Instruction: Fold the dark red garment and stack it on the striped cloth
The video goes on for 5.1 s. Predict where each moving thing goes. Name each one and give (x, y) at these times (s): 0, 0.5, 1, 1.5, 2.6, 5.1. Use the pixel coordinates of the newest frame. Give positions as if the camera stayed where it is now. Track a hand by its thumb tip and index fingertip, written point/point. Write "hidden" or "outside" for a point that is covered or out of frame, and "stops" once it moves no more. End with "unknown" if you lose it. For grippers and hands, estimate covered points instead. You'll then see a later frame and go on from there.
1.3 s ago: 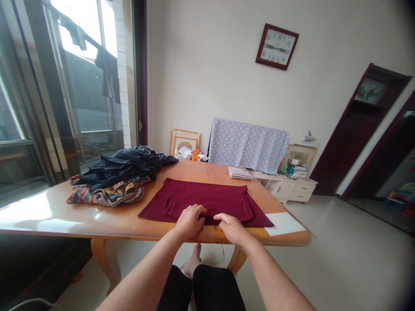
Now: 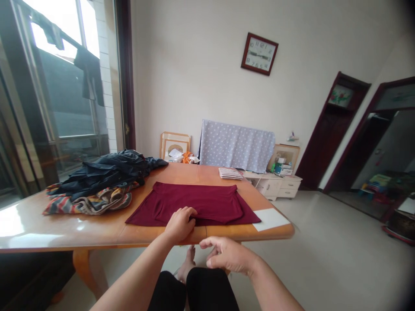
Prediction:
left hand: (192, 221)/(197, 217) (193, 220)/(197, 217) (193, 221)/(198, 217) (201, 218)/(199, 221) (197, 219)/(198, 221) (188, 200)/(187, 203)
right hand: (211, 266)/(205, 255) (214, 245)/(213, 243) (216, 247)/(214, 239) (216, 223)/(214, 221) (225, 222)/(223, 219) (231, 193)/(232, 193)

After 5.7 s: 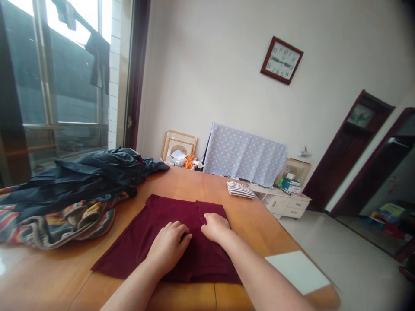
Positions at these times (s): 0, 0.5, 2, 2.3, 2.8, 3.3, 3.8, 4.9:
dark red garment: (182, 238) (178, 239) (181, 238) (180, 237) (184, 237) (189, 239) stops
left hand: (191, 235)/(190, 238) (191, 235)/(189, 239) (191, 234)/(190, 239) (192, 234)/(191, 238) (194, 234)/(192, 237) (197, 234)/(195, 236) (202, 202)/(196, 208) (213, 207)/(209, 203)
right hand: (203, 231)/(203, 222) (217, 236)/(224, 234) (218, 249)/(219, 254) (213, 240)/(210, 232) (232, 241)/(227, 231) (234, 214)/(231, 215) (226, 206)/(223, 203) (228, 203)/(226, 203)

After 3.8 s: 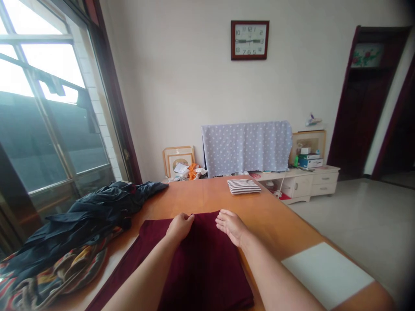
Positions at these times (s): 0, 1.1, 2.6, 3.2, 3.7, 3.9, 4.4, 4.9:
dark red garment: (185, 261) (186, 261) (183, 265) (178, 270) (180, 270) (179, 270) (176, 268) (169, 266)
left hand: (195, 216)/(191, 224) (206, 218)/(204, 214) (191, 210)/(194, 212) (175, 210)/(188, 213) (171, 211)/(185, 215) (172, 210)/(187, 215) (176, 210)/(183, 211) (193, 232)/(195, 223)
right hand: (219, 214)/(219, 210) (222, 210)/(221, 209) (213, 219)/(213, 220) (197, 218)/(201, 223) (195, 211)/(197, 215) (191, 213)/(192, 217) (206, 220)/(207, 223) (179, 306)/(188, 300)

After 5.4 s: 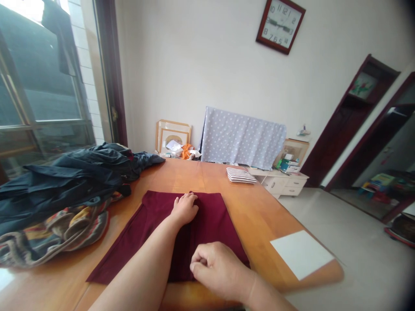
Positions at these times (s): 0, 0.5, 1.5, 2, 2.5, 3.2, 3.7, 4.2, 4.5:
dark red garment: (178, 236) (177, 235) (174, 234) (174, 237) (180, 233) (192, 235) (211, 227) (212, 223) (213, 225)
left hand: (194, 206)/(198, 199) (210, 208)/(201, 196) (157, 197)/(152, 198) (138, 225)/(119, 237) (140, 244)/(122, 250) (161, 234)/(161, 229) (221, 231)/(223, 220) (231, 236)/(233, 227) (248, 238)/(237, 232)
right hand: (198, 265)/(196, 271) (219, 233)/(220, 218) (218, 242)/(220, 225) (205, 219)/(204, 221) (135, 206)/(145, 208) (173, 188)/(173, 189) (217, 194)/(218, 192) (222, 200)/(221, 197) (225, 202)/(223, 198)

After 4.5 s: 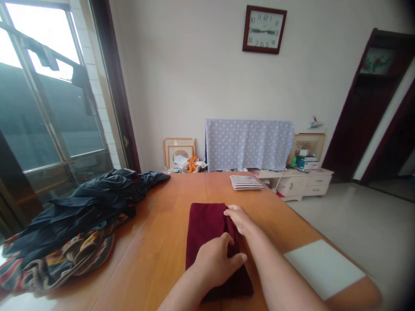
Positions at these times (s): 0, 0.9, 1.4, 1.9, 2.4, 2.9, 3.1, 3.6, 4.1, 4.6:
dark red garment: (213, 240) (215, 248) (213, 249) (211, 246) (214, 245) (215, 241) stops
left hand: (242, 255)/(233, 248) (207, 257)/(210, 251) (206, 246)/(207, 242) (211, 226)/(205, 214) (211, 209)/(211, 209) (223, 209)/(219, 211) (218, 208)/(218, 211) (219, 206)/(219, 210) (218, 207)/(218, 210) (217, 209)/(218, 210)
right hand: (224, 214)/(222, 211) (221, 217)/(220, 212) (226, 212)/(225, 205) (214, 219)/(214, 209) (228, 209)/(227, 207) (229, 209)/(228, 203) (231, 208)/(230, 205) (226, 210)/(221, 211) (228, 209)/(223, 209) (226, 210)/(220, 207)

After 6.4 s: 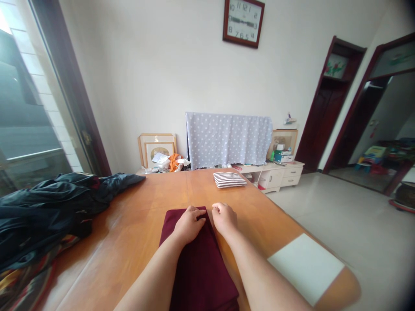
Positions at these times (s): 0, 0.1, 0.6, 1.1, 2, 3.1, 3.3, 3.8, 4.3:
left hand: (204, 220)/(207, 213) (205, 221)/(207, 212) (200, 218)/(204, 211) (202, 223)/(204, 211) (171, 204)/(172, 205) unknown
right hand: (216, 210)/(213, 208) (216, 210)/(212, 210) (210, 219)/(209, 213) (198, 214)/(200, 206) (199, 221)/(201, 210) unknown

